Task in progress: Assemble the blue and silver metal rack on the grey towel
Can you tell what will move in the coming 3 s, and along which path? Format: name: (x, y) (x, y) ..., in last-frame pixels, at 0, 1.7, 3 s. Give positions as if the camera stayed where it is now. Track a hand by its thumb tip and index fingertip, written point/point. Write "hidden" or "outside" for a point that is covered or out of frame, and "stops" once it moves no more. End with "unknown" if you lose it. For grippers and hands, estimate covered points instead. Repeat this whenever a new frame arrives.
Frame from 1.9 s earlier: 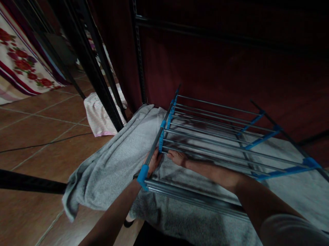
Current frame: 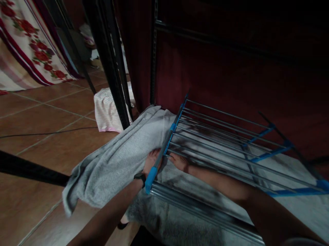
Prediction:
blue and silver metal rack: (224, 159) (218, 154) (226, 156)

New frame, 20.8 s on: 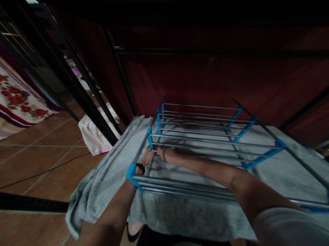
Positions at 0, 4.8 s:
left hand: (160, 147)/(160, 148) (144, 162)/(144, 158)
right hand: (157, 154)/(156, 151) (203, 188)/(191, 181)

